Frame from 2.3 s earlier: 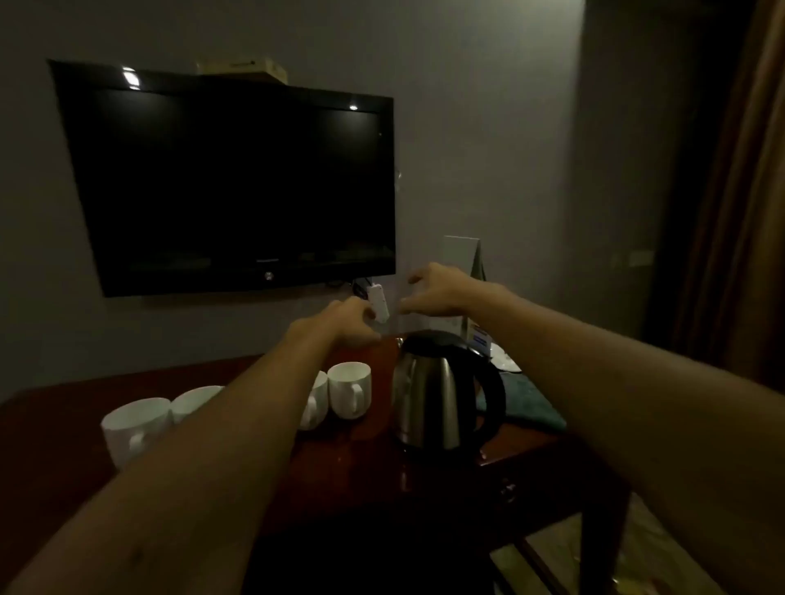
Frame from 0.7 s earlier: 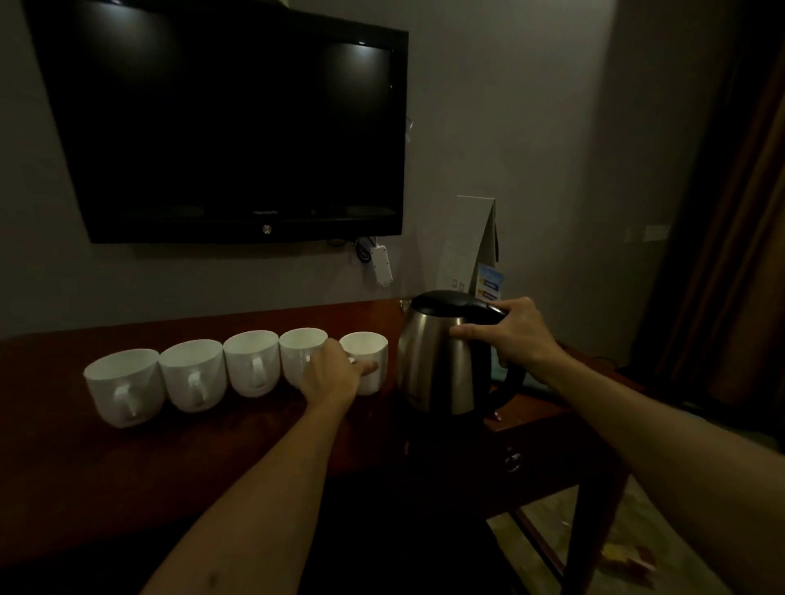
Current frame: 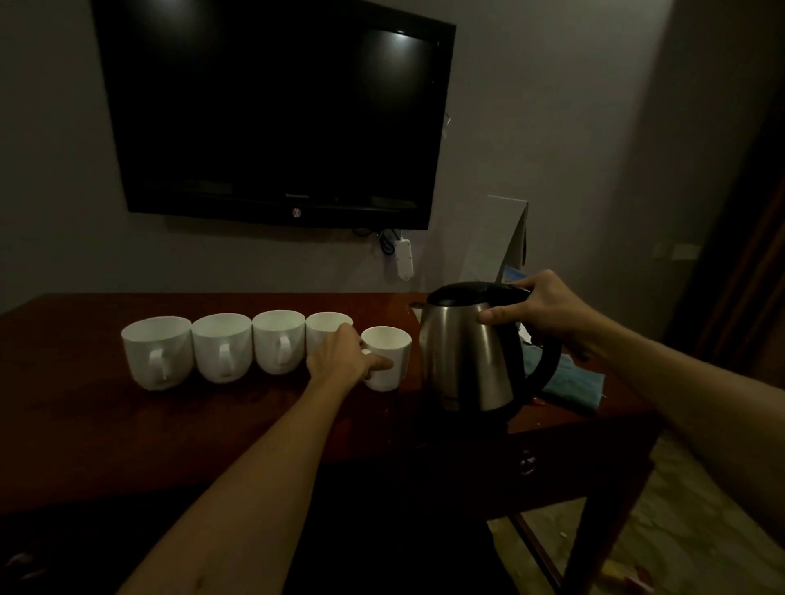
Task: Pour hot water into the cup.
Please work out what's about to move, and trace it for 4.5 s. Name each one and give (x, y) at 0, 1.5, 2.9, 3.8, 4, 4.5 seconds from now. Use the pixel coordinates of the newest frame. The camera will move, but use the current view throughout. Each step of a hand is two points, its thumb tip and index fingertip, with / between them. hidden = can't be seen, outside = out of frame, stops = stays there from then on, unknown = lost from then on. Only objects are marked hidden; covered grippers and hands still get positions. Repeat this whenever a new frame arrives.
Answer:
left hand: (390, 361)/(359, 351) (386, 358)/(360, 348) (375, 355)/(356, 343) stops
right hand: (489, 318)/(492, 313) (475, 312)/(484, 309) (469, 309)/(483, 306) (469, 310)/(483, 306) (470, 309)/(483, 306) (468, 304)/(463, 281)

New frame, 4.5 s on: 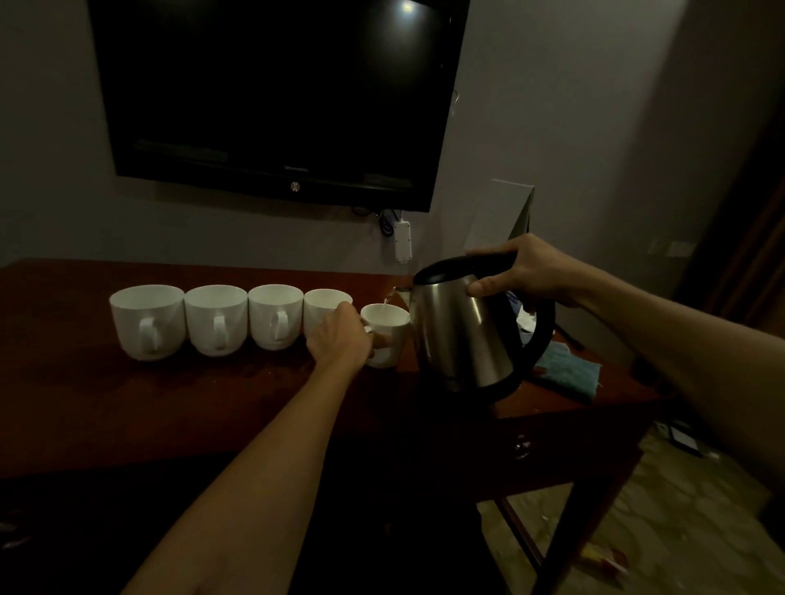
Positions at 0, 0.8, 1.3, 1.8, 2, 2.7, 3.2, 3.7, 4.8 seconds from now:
right hand: (476, 285)/(471, 262) (475, 286)/(458, 254) stops

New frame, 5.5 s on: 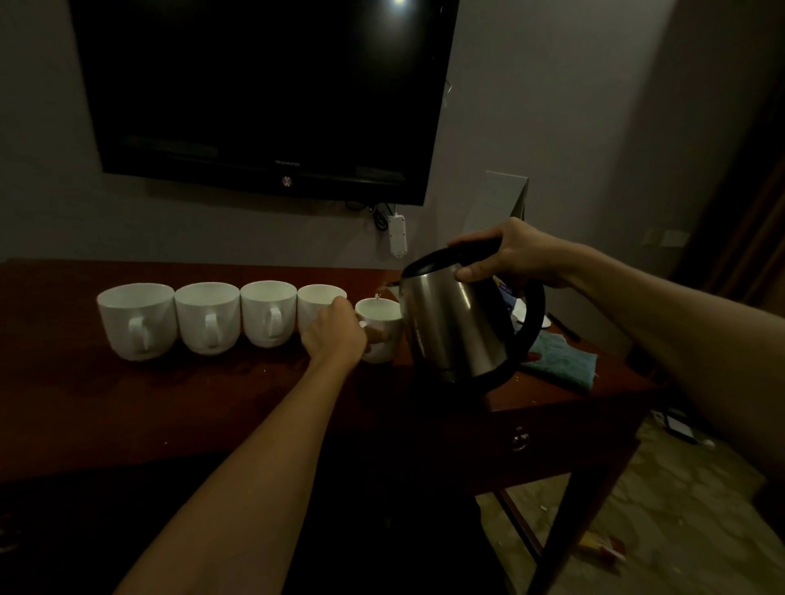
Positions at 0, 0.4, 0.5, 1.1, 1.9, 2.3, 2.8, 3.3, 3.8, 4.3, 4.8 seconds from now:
stainless steel electric kettle: (461, 319) (461, 318) (461, 318) (465, 319) (464, 323) (465, 323) (466, 325) (463, 324) (464, 325) (465, 337) (457, 334)
white ceramic cup: (320, 314) (320, 314) (320, 314) (320, 314) (320, 314) (320, 314) (320, 314) (323, 313) (328, 329) (349, 343) (351, 344)
left hand: (372, 331)/(353, 320) (370, 331)/(352, 318) (369, 330)/(351, 319) (382, 330)/(354, 320) (383, 322)/(359, 314) (381, 314)/(363, 309) (366, 294)/(343, 295) (339, 316)/(312, 307) (345, 323)/(303, 311) (358, 341)/(326, 325) (356, 349)/(334, 325)
right hand: (465, 273)/(449, 245) (463, 273)/(447, 246) (465, 274)/(448, 246) (470, 275)/(455, 246) (486, 302)/(487, 281) (483, 300)/(488, 274) (482, 301)/(485, 285) (482, 301)/(486, 285) (487, 304)/(487, 290) (493, 304)/(492, 301) (477, 293)/(480, 289)

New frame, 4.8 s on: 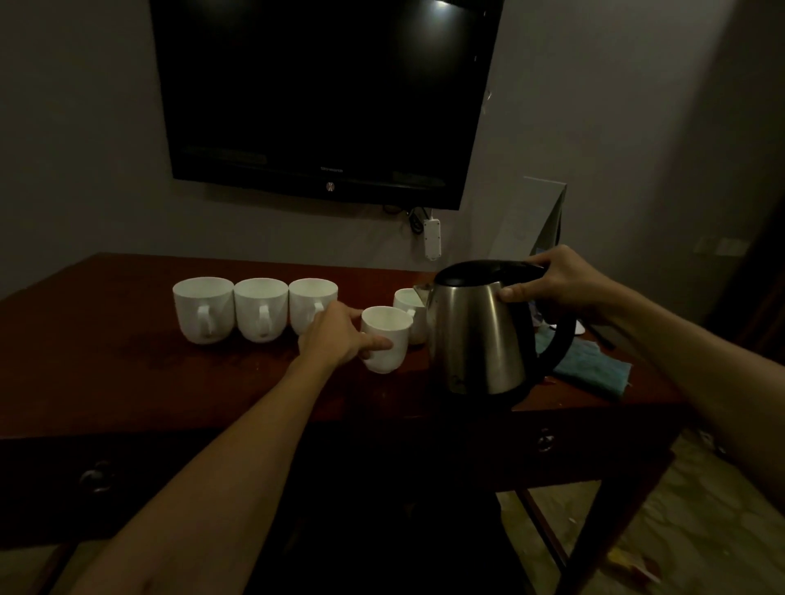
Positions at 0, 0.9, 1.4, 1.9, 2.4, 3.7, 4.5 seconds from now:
right hand: (505, 296)/(509, 292) (492, 283)/(492, 281) (488, 283)/(488, 280) (483, 281)/(461, 246) (482, 278)/(459, 250) (476, 273)/(453, 246) (473, 273)/(449, 246)

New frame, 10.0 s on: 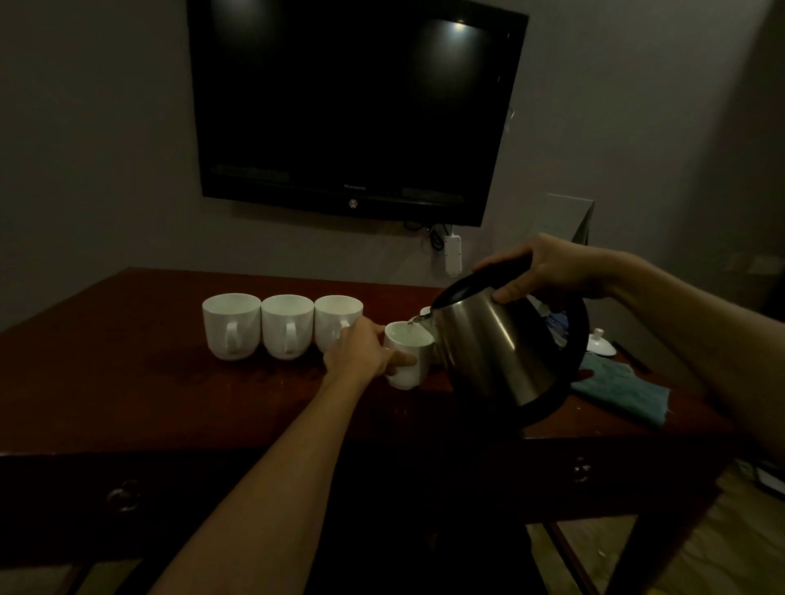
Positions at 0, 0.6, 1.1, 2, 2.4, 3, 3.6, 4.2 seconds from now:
stainless steel electric kettle: (503, 347) (502, 347) (507, 348) (519, 366) stops
white ceramic cup: (407, 355) (407, 355) (409, 355) (402, 352) (394, 342) (393, 332) stops
left hand: (414, 354)/(397, 334) (414, 353)/(396, 335) (414, 355)/(397, 336) (418, 353)/(387, 346) (413, 342)/(381, 335) (414, 329)/(381, 327) (355, 329)/(321, 316) (362, 336)/(320, 329)
right hand: (497, 293)/(472, 267) (496, 290)/(472, 263) (506, 291)/(480, 264) (547, 346)/(549, 298) (542, 342)/(553, 295) (537, 340)/(543, 295) (548, 342)/(543, 294) (542, 345)/(545, 295)

